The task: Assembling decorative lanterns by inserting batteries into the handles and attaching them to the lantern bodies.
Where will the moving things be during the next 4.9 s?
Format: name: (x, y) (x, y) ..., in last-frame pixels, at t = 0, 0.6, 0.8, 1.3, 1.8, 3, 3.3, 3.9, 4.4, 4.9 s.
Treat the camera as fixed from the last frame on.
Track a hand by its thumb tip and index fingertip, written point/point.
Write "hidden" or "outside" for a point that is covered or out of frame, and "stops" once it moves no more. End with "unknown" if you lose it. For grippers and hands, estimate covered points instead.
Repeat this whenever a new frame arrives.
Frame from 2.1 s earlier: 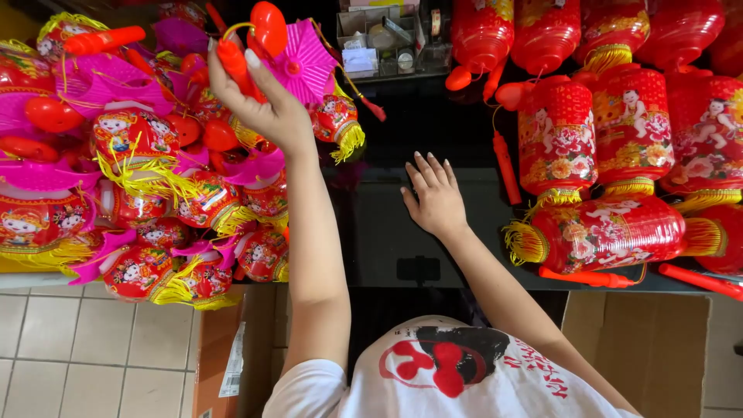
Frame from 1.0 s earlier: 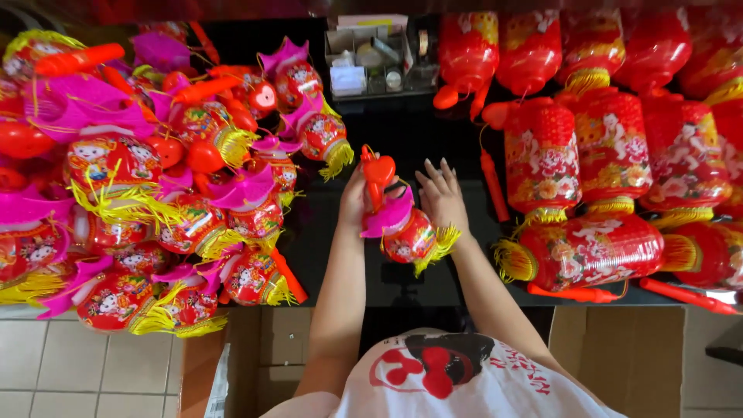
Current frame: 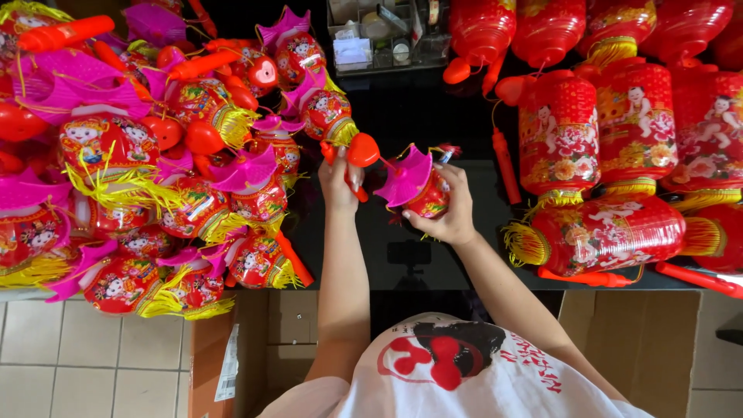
small red lantern with pink roof: (420, 188) (425, 167) (421, 167) (421, 171) (417, 162) (428, 170) (426, 169) (448, 165) (435, 173) (453, 168)
red plastic lantern handle: (344, 172) (385, 173) (383, 173) (381, 174) (377, 170) (368, 174) (372, 175) (378, 183) stops
left hand: (341, 152)/(353, 157) (422, 196)/(401, 162) (423, 189)/(398, 155) (420, 182)/(394, 155) (416, 176)/(386, 153) (395, 164)/(374, 159) (403, 168)/(379, 162) (397, 170)/(384, 177) (400, 163)/(372, 171) (394, 169)/(381, 175)
right hand: (404, 215)/(437, 168) (431, 186)/(462, 149) (426, 190)/(466, 149) (440, 183)/(459, 161) (437, 182)/(442, 185) (420, 198)/(447, 152) (417, 197)/(444, 151) (472, 187)/(469, 148) (454, 199)/(455, 151) (489, 182)/(464, 147)

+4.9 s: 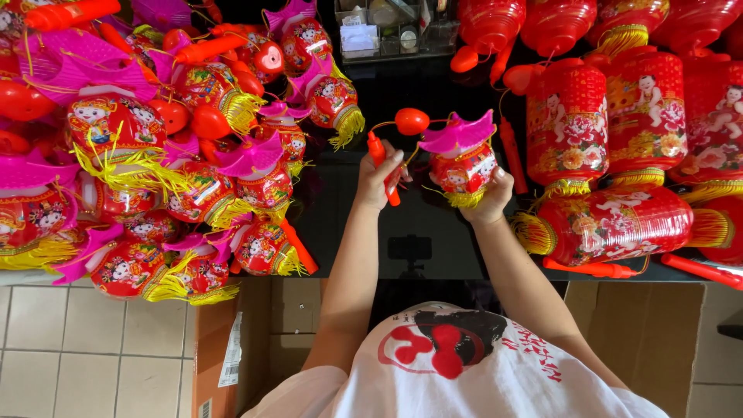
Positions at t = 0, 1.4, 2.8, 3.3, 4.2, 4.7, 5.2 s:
small red lantern with pink roof: (461, 156) (465, 148) (444, 176) (440, 169) (433, 149) (432, 154) (422, 150)
red plastic lantern handle: (383, 167) (383, 181) (395, 192) (388, 187) (387, 175) (390, 181) (380, 181)
left hand: (401, 156)/(388, 162) (430, 213)/(392, 176) (436, 207)/(420, 181) (434, 209)/(418, 184) (436, 178)/(417, 157) (441, 183)/(422, 159) (429, 181)/(408, 150)
right hand: (498, 170)/(473, 135) (470, 196)/(517, 132) (489, 137)/(483, 140) (482, 169)/(461, 144) (448, 191)/(446, 221) (403, 212)/(455, 142) (421, 213)/(429, 193)

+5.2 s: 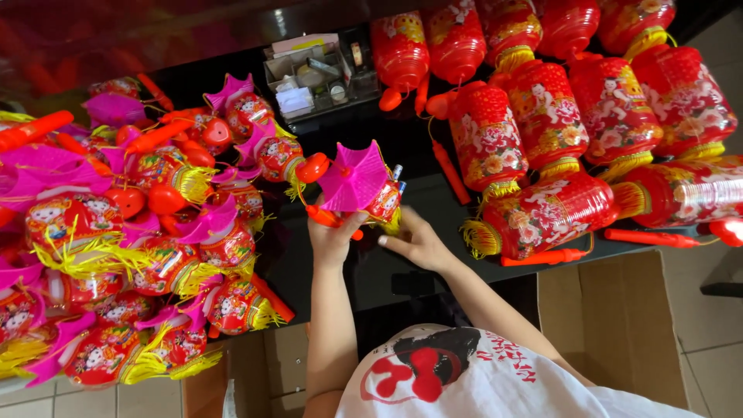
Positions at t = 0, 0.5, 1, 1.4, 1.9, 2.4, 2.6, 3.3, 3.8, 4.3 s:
small red lantern with pink roof: (362, 185) (375, 187) (361, 170) (363, 162) (360, 158) (361, 156) (354, 157) (364, 152) (357, 152) (345, 163)
red plastic lantern handle: (329, 219) (340, 221) (327, 209) (329, 205) (324, 200) (325, 196) (318, 197) (329, 194) (319, 195) (305, 199)
left hand: (373, 210)/(348, 188) (385, 211)/(361, 205) (373, 197)/(350, 185) (373, 193)/(349, 176) (374, 186)/(348, 181) (368, 182)/(347, 173) (368, 181)/(344, 173) (372, 187)/(349, 188) (364, 183)/(342, 183) (352, 194)/(323, 168)
right hand: (376, 240)/(380, 221) (379, 228)/(380, 223) (382, 239)/(388, 219) (385, 224)/(385, 234) (387, 216)/(396, 186) (376, 223)/(379, 227) (390, 205)/(401, 179) (371, 214)/(380, 207) (374, 212)/(376, 215) (380, 218)/(380, 217)

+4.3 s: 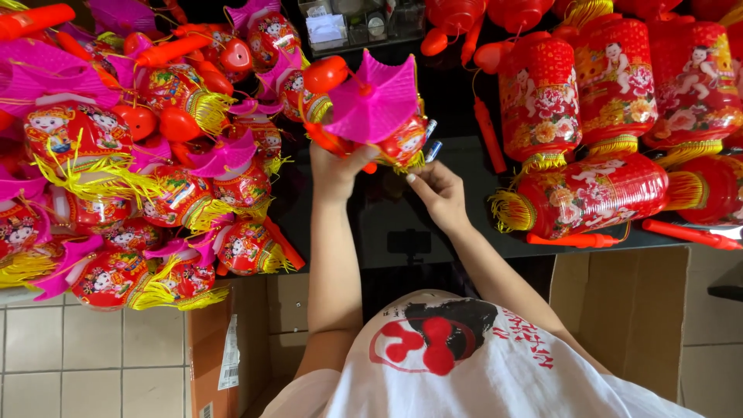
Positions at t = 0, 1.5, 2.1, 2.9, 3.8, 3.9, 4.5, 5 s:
small red lantern with pink roof: (380, 108) (423, 138) (434, 128) (402, 123) (412, 134) (411, 131) (378, 158) (355, 150)
red plastic lantern handle: (333, 143) (358, 156) (341, 156) (371, 162) (353, 161) (351, 158) (336, 169) (322, 172)
left hand: (387, 145)/(358, 111) (407, 178)/(369, 152) (379, 156)/(355, 160) (431, 160)/(387, 148) (401, 181)/(361, 168) (402, 176)/(360, 162) (395, 166)/(353, 162) (325, 141)/(327, 149)
right hand: (407, 175)/(407, 174) (407, 195)/(454, 115) (425, 178)/(480, 104) (385, 170)/(467, 132) (409, 189)/(418, 190) (409, 186)/(418, 207) (374, 206)/(410, 129) (368, 176)/(384, 139)

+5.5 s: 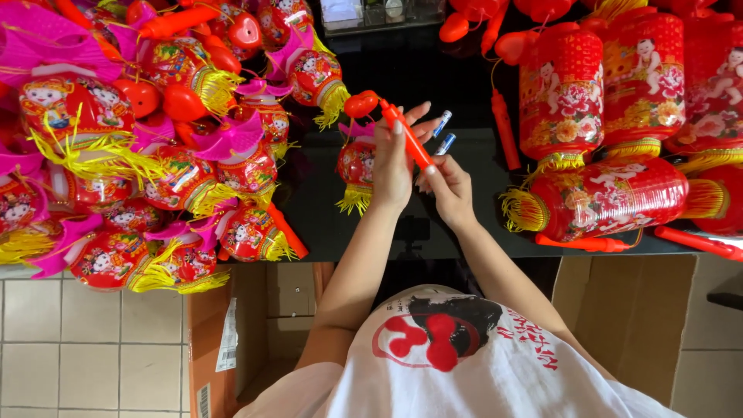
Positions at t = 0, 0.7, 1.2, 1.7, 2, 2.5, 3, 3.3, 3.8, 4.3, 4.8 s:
red plastic lantern handle: (409, 139) (410, 153) (421, 148) (424, 148) (419, 148) (417, 147) (419, 145) (418, 147) (449, 135) (406, 142) (411, 145)
left hand: (398, 124)/(401, 109) (389, 139)/(401, 120) (397, 136)/(400, 119) (401, 133)/(404, 118) (401, 136)/(404, 122) (399, 133)/(402, 120) (397, 134)/(401, 120) (397, 135)/(401, 121) (406, 134)/(412, 135) (416, 150)/(397, 145) (422, 156)/(402, 152)
right hand: (429, 168)/(420, 167) (438, 173)/(429, 165) (438, 167)/(444, 150) (442, 166)/(448, 154) (452, 162)/(436, 159) (442, 163)/(437, 152) (451, 160)/(447, 148) (455, 160)/(448, 146) (454, 154)/(473, 153) (445, 113)/(463, 104) (450, 105)/(451, 94)

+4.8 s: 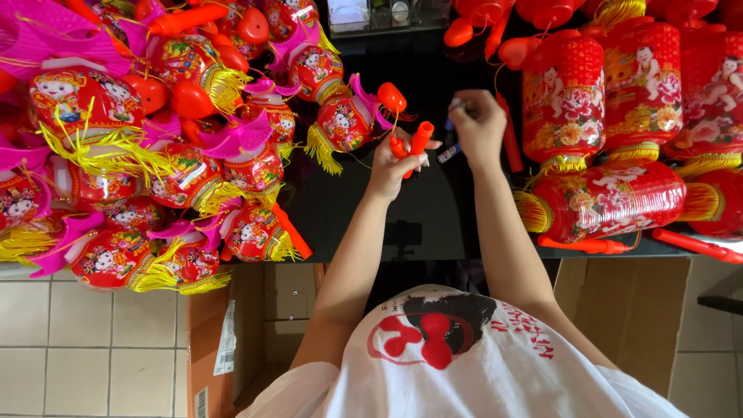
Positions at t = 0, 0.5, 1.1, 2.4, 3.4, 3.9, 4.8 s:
red plastic lantern handle: (418, 145) (423, 145) (417, 147) (421, 146) (421, 144) (423, 144) (432, 153)
left hand: (428, 156)/(408, 152) (435, 159)/(415, 153) (431, 155)/(410, 150) (434, 161)/(416, 154) (393, 117)/(406, 117) (408, 125)/(409, 119) (414, 134)/(424, 116)
right hand: (455, 107)/(456, 96) (453, 112)/(465, 101) (456, 153)/(441, 136) (435, 134)/(421, 123) (436, 163)/(433, 142) (430, 166)/(437, 146) (429, 167)/(440, 153)

